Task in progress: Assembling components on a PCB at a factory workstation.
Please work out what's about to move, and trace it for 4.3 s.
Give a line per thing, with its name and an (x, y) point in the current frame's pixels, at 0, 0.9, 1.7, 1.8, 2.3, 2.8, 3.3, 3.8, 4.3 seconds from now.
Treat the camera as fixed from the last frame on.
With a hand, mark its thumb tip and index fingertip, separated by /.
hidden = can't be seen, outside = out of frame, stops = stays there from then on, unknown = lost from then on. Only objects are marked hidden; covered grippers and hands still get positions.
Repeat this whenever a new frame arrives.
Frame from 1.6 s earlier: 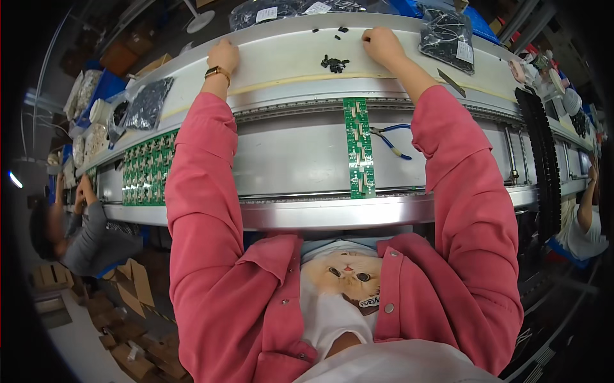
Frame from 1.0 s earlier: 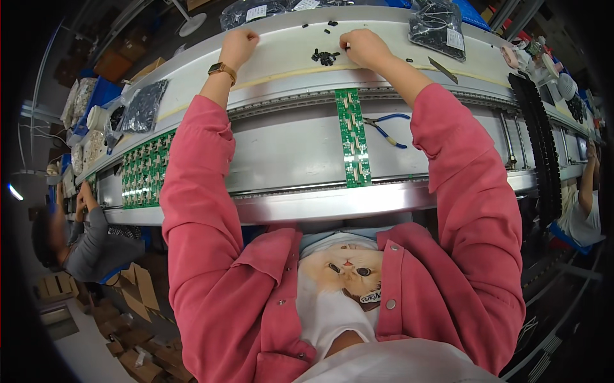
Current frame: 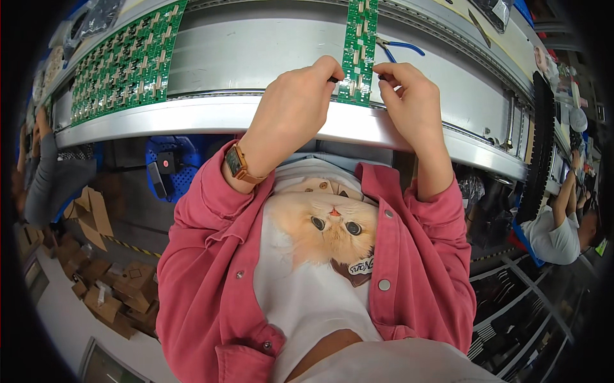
small black capacitor: (383, 77) (362, 83) stops
left hand: (323, 87)/(335, 76) (326, 84)/(333, 69) (326, 81)/(337, 69) (323, 84)/(334, 70) (332, 89)/(338, 80) (332, 89)/(339, 81) (332, 90)/(338, 83) (333, 90)/(340, 83) (323, 38)/(338, 18)
right hand: (385, 84)/(376, 72) (376, 91)/(368, 84) outside outside outside outside (374, 3)/(372, 0) (392, 81)/(381, 70) (391, 80)/(378, 69)

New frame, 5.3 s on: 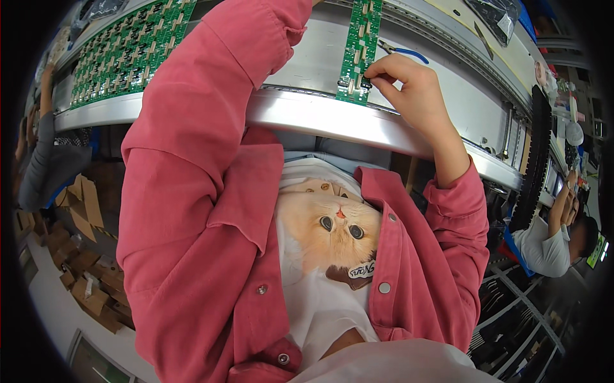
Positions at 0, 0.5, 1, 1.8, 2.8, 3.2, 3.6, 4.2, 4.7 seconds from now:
small black capacitor: hidden hidden (359, 75) hidden hidden hidden hidden (347, 83) (347, 83)
small black capacitor: hidden hidden hidden hidden (396, 95) (393, 95) (394, 95) (395, 94) (384, 59)
left hand: outside outside (345, 80)/(359, 72) (333, 92)/(339, 87) (335, 90)/(340, 86) (336, 88)/(335, 85) (339, 92)/(334, 90) (343, 62)/(345, 55) outside
right hand: (378, 81)/(370, 75) (387, 66)/(381, 60) outside outside (390, 101)/(388, 89) (389, 102)/(388, 90) unknown

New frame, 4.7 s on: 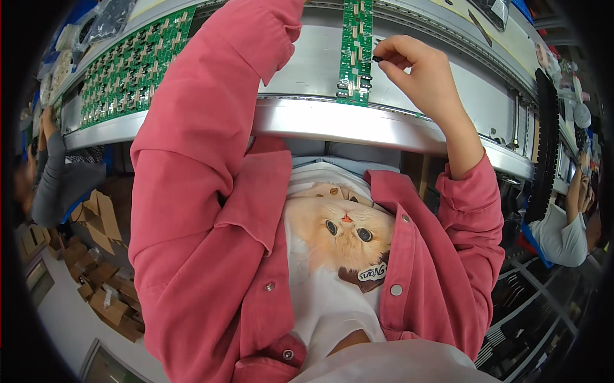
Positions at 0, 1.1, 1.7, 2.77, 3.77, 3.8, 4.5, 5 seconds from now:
small black capacitor: hidden hidden (350, 33) (352, 54) (346, 56) stops
small black capacitor: hidden hidden hidden outside (369, 45) (369, 45) (367, 51) (368, 50)
left hand: outside outside (344, 37)/(341, 35) (344, 53)/(341, 51) outside outside outside outside
right hand: (387, 65)/(379, 54) (378, 59)/(369, 54) outside outside (379, 48)/(367, 41) (379, 48)/(367, 42) (379, 50)/(370, 46) (380, 52)/(375, 47)

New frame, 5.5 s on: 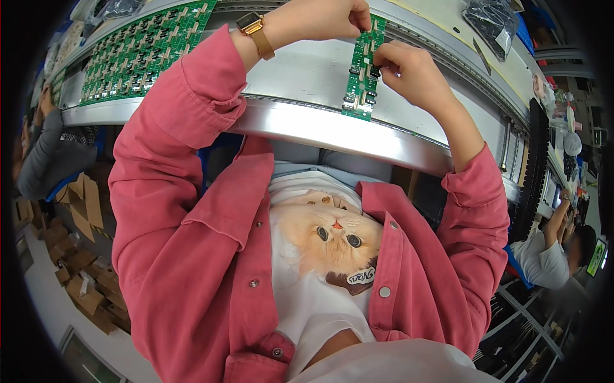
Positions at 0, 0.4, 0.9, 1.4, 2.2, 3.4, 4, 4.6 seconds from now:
small black capacitor: (367, 29) (360, 58) (359, 57) (356, 78) hidden (354, 79) stops
left hand: (356, 34)/(357, 32) (344, 54)/(349, 53) (350, 56)/(360, 53) (349, 76)/(355, 72) (347, 78)/(351, 71) outside outside (368, 14)/(374, 14)
right hand: (387, 69)/(383, 65) (387, 71)/(382, 65) (399, 26)/(391, 18) outside outside (391, 53)/(385, 47) (389, 53)/(382, 49) (407, 10)/(406, 9)

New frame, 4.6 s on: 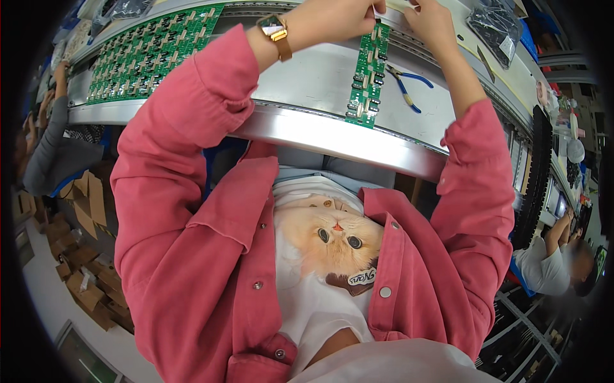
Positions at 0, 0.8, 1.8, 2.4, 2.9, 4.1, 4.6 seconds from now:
small black capacitor: (377, 19) (368, 51) (361, 53) stops
small black capacitor: hidden (409, 0) (394, 19) (382, 49) stops
left hand: (370, 21)/(376, 21) (357, 50)/(357, 48) (366, 20)/(368, 18) outside outside (360, 57)/(358, 58) (353, 24)/(350, 23)
right hand: (409, 16)/(408, 15) (409, 7)/(404, 6) (396, 28)/(390, 21) (391, 52)/(385, 47) (392, 52)/(384, 48) outside (402, 16)/(396, 9)

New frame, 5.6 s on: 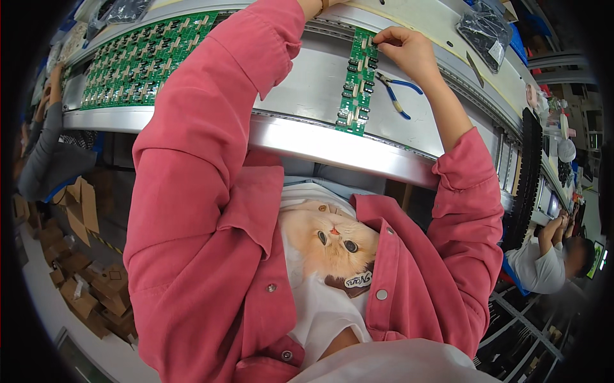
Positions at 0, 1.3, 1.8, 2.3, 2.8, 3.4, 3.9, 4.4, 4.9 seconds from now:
small black capacitor: hidden (392, 9) (387, 24) (375, 38) (376, 39) (377, 37) (376, 37) (376, 37) hidden
left hand: outside (352, 37)/(352, 36) (352, 34)/(353, 34) outside outside (354, 33)/(356, 31) (350, 43)/(352, 43) (345, 45)/(346, 42) (304, 130)/(313, 110)
right hand: (382, 46)/(374, 41) (388, 12)/(389, 11) (392, 30)/(385, 21) (384, 42)/(376, 37) (384, 40)/(377, 37) (388, 39)/(381, 35) (393, 44)/(387, 42) (379, 65)/(381, 45) (350, 71)/(376, 45)

